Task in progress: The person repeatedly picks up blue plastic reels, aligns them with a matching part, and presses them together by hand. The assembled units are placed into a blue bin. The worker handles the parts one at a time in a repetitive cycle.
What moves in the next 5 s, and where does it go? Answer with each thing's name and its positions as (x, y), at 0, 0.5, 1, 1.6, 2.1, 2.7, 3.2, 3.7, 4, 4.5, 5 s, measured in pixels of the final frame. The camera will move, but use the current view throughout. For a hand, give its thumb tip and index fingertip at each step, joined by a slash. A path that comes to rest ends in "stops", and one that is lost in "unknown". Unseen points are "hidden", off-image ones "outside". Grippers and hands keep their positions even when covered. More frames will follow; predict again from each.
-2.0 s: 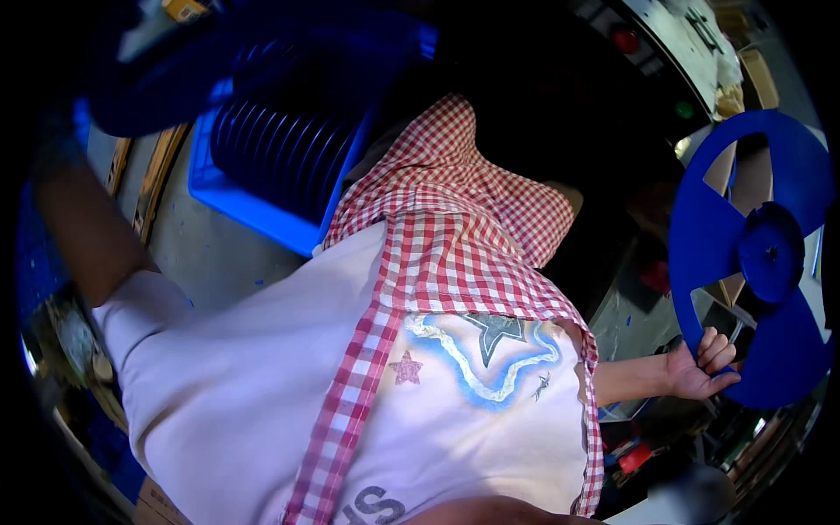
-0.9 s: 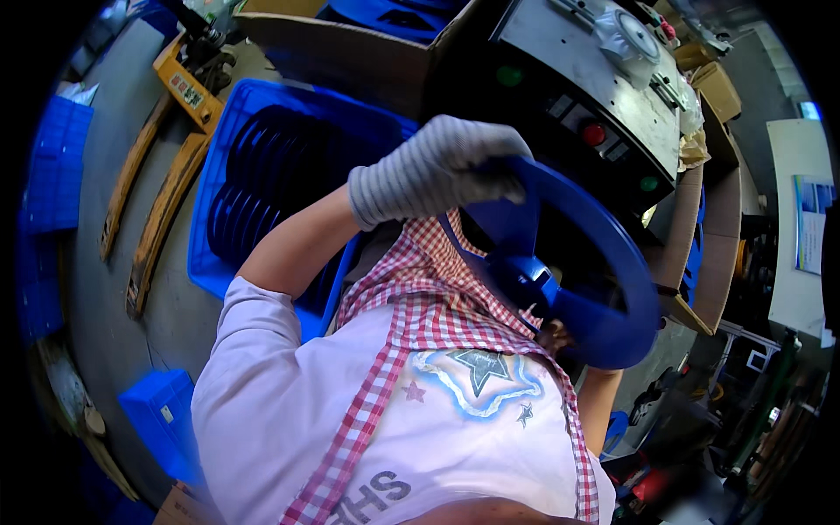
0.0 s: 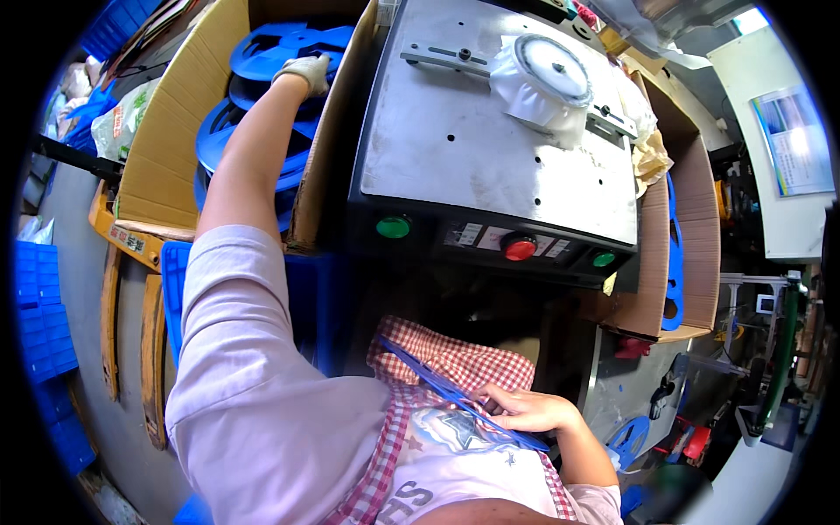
blue plastic reel half: (459, 396) (486, 381) (620, 312) (620, 328) (512, 299) (516, 292) (519, 280) (455, 249) (526, 168) (522, 54) (496, 70)
blue plastic reel half: (291, 55) (273, 131) (493, 336) (574, 313) (429, 283) (436, 297) (445, 276) (441, 255) (512, 180) (516, 69) (492, 85)
left hand: (322, 81)/(326, 57) (251, 177)/(255, 158) (436, 393)/(477, 401) (511, 351)/(517, 276) (448, 342)/(434, 266) (450, 341)/(455, 293) (447, 321)/(438, 245) (448, 305)/(451, 249) (423, 191)/(444, 155) (440, 41)/(453, 30) (398, 88)/(398, 61)
right hand: (485, 420)/(477, 396) (518, 422)/(497, 393) (593, 350)/(579, 297) (561, 340)/(537, 294) (494, 337)/(502, 275) (485, 311)/(496, 257) (484, 313)/(489, 250) (472, 328)/(510, 235) (560, 226)/(571, 154) (543, 50)/(559, 32) (548, 51)/(567, 25)

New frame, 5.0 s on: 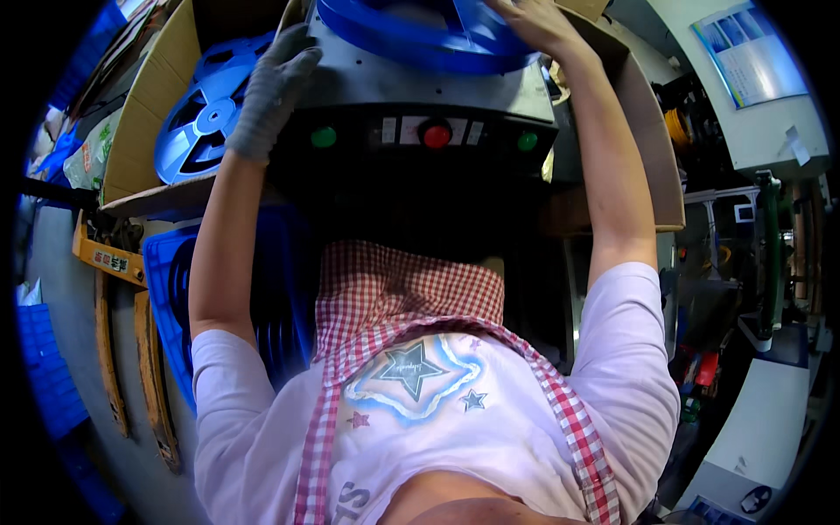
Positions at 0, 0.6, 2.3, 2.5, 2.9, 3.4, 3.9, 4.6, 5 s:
blue plastic reel half: (427, 18) (444, 21) (222, 25) (143, 242) (211, 311) (237, 274) (240, 266) hidden hidden
blue plastic reel half: (424, 34) (442, 36) (222, 29) (148, 254) (216, 315) (238, 273) (240, 265) hidden hidden
blue plastic reel half: hidden hidden (742, 292) (734, 273) (667, 192) (641, 212) (586, 216) (463, 338) (476, 327)
left hand: (325, 55)/(322, 28) (329, 132)/(308, 79) outside unknown
right hand: outside (531, 142)/(563, 102) (731, 383)/(720, 370) (727, 379)/(717, 366) (712, 307)/(700, 297) (704, 327)/(686, 317) (674, 326)/(652, 315) (551, 376)/(529, 351) (547, 312)/(550, 277)

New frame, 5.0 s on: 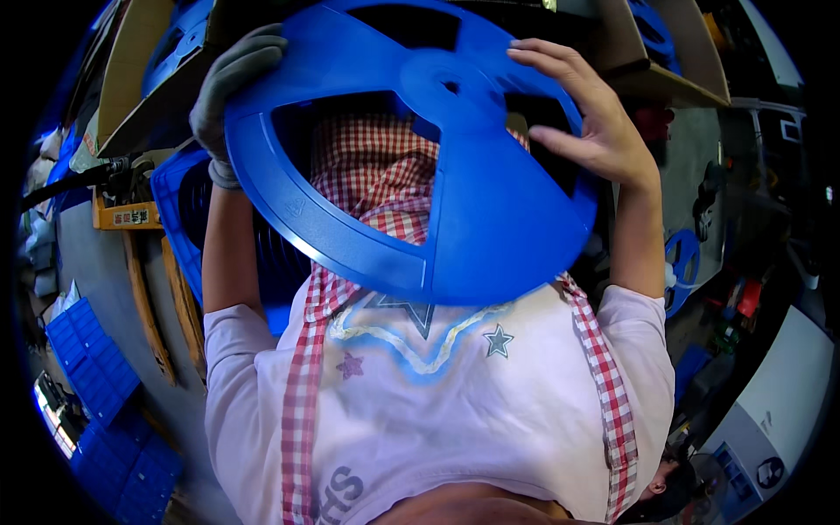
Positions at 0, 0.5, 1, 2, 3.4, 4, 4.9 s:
blue plastic reel half: (423, 138) (676, 83) (700, 72) (587, 21) outside outside outside
blue plastic reel half: hidden (183, 24) (183, 41) outside outside outside outside
left hand: (283, 89)/(283, 53) (181, 28)/(175, 6) (164, 57)/(160, 25) (448, 21)/outside (421, 41)/outside unknown
right hand: (538, 126)/(518, 68) (677, 156)/(639, 81) (736, 142)/(660, 67) (546, 26)/outside (459, 31)/outside unknown

